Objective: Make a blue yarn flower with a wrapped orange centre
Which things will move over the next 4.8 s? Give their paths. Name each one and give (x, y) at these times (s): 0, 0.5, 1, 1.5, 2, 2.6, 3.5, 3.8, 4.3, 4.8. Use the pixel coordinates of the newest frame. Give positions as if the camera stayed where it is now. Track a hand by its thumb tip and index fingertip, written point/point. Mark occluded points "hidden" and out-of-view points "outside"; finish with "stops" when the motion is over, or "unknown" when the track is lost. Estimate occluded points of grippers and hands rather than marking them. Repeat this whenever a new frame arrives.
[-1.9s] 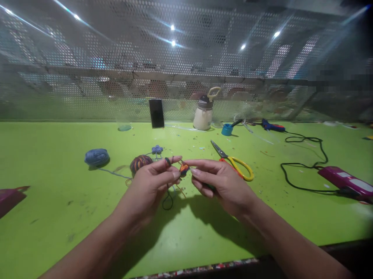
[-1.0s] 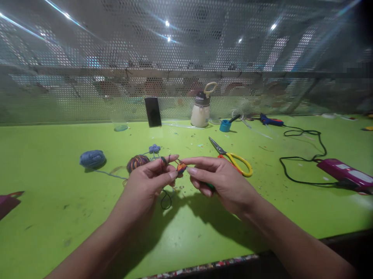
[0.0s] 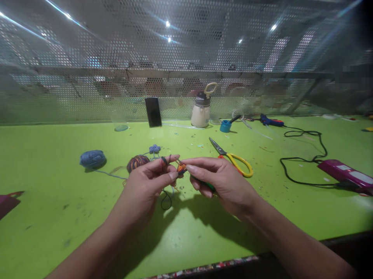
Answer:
left hand: (180, 171)/(179, 160) (182, 171)/(180, 160) (182, 171)/(181, 162) (181, 171)/(179, 161) (180, 171)/(180, 160) (181, 171)/(180, 159) (181, 171)/(180, 159) (181, 170)/(180, 159) (184, 171)/(183, 162) (181, 174)/(185, 170)

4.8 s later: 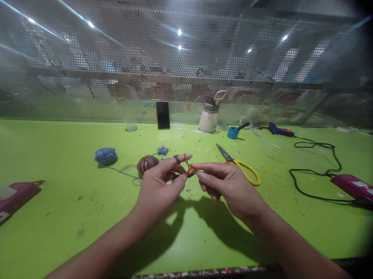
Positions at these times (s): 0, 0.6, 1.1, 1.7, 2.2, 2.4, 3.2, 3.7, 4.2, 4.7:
small orange multicolour crochet piece: (191, 172) (193, 169) (189, 173) (190, 178) (189, 176) (189, 176) (188, 173) (187, 169) (189, 168) (184, 168)
green-handled crochet hook: (207, 184) (207, 180) (203, 178) (212, 181) hidden hidden hidden (198, 173) (199, 174) (200, 176)
left hand: (191, 176)/(195, 172) (192, 170)/(175, 142) (190, 171)/(184, 149) (186, 175)/(190, 174) (186, 174)/(188, 175) (188, 173)/(190, 171) (190, 174)/(189, 162) (184, 171)/(189, 156) (189, 168)/(180, 150) (184, 166)/(180, 147)
right hand: (196, 175)/(188, 168) (199, 172)/(192, 161) (203, 180)/(192, 173) (215, 184)/(192, 179) (215, 186)/(189, 176) (214, 186)/(189, 177) (213, 186)/(188, 173) (196, 176)/(185, 170) (196, 175)/(187, 167) (206, 179)/(186, 169)

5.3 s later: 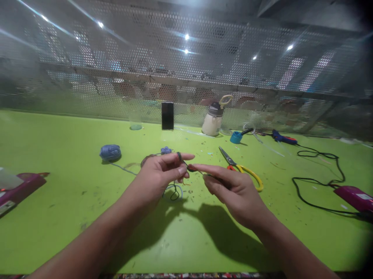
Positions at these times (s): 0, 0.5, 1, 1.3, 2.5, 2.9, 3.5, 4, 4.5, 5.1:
small orange multicolour crochet piece: (191, 168) (196, 167) (196, 172) (194, 172) (197, 177) (196, 184) (194, 175) (193, 173) (198, 174) (199, 177)
green-handled crochet hook: (206, 174) (208, 174) (207, 176) (206, 176) (207, 179) (205, 185) (203, 184) (204, 190) (210, 178) (216, 177)
left hand: (191, 169)/(194, 158) (192, 175)/(185, 180) (195, 174)/(173, 133) (201, 173)/(175, 135) (200, 180)/(179, 139) (201, 185)/(187, 140) (193, 176)/(185, 139) (193, 175)/(185, 137) (200, 176)/(184, 138) (202, 178)/(180, 132)
right hand: (207, 181)/(192, 168) (206, 177)/(196, 166) (205, 179)/(194, 171) (204, 180)/(192, 173) (204, 181)/(192, 172) (202, 186)/(191, 178) (195, 175)/(190, 176) (196, 175)/(190, 173) (207, 180)/(200, 166) (216, 181)/(207, 176)

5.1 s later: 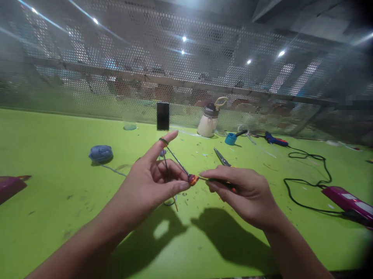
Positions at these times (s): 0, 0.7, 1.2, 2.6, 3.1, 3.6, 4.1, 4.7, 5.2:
green-handled crochet hook: (210, 180) (210, 182) (210, 184) (201, 180) stops
left hand: (196, 182)/(174, 133) (194, 183)/(177, 134) (193, 183)/(183, 138) (196, 181)/(176, 142) (190, 174)/(176, 145) (192, 177)/(178, 146) (195, 177)/(180, 147) (188, 175)/(177, 146) (189, 174)/(183, 153)
right hand: (210, 184)/(201, 179) (213, 184)/(205, 184) (213, 187)/(204, 187) (200, 182)/(190, 165) (200, 181)/(192, 169) (201, 181)/(194, 169) (201, 180)/(194, 168) (203, 185)/(195, 173) (200, 183)/(193, 172)

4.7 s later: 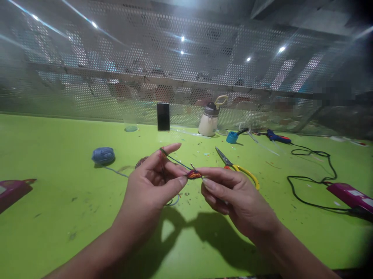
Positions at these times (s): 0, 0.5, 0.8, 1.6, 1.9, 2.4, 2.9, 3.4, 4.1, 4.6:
small orange multicolour crochet piece: (194, 175) (193, 174) (194, 174) (194, 172) (195, 171) (192, 176) (188, 181) (188, 187) (187, 195) (187, 194)
green-handled crochet hook: (204, 179) (203, 178) (205, 181) (211, 193) (206, 182) (203, 178) (204, 183) (212, 192) hidden hidden
left hand: (190, 174)/(178, 146) (191, 174)/(184, 153) (194, 176)/(183, 149) (185, 184)/(202, 158) (193, 176)/(192, 162) (190, 179)/(191, 164) (189, 180)/(194, 168) (184, 185)/(192, 189) (184, 195)/(187, 201) (184, 193)/(186, 199)
right hand: (205, 184)/(196, 173) (202, 182)/(195, 172) (201, 180)/(194, 171) (195, 180)/(189, 177) (199, 175)/(195, 168) (201, 182)/(191, 168) (206, 188)/(190, 181) (212, 192)/(188, 188) (219, 205)/(189, 198) (221, 207)/(189, 195)

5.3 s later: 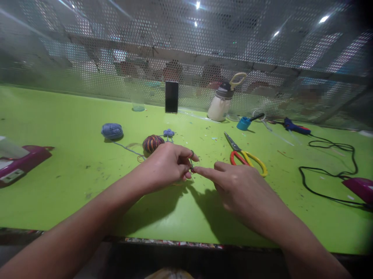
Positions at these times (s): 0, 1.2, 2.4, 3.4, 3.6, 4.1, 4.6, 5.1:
small orange multicolour crochet piece: (192, 170) (199, 148) (190, 161) (190, 161) (190, 159) (192, 155) (197, 150) (196, 149)
green-handled crochet hook: hidden (211, 155) hidden (209, 167) (210, 165) (209, 162) (208, 158) (218, 162)
left hand: (190, 170)/(190, 175) (199, 152)/(198, 134) (193, 162)/(186, 163) (191, 161)/(187, 166) (194, 160)/(194, 156) (197, 158)/(197, 147) (193, 151)/(200, 157) (198, 151)/(196, 138)
right hand: (227, 187)/(193, 171) (208, 157)/(199, 144) (214, 169)/(191, 163) (210, 172)/(195, 164) (211, 171)/(195, 161) (212, 167)/(192, 155) (201, 157)/(194, 152) (206, 157)/(194, 149)

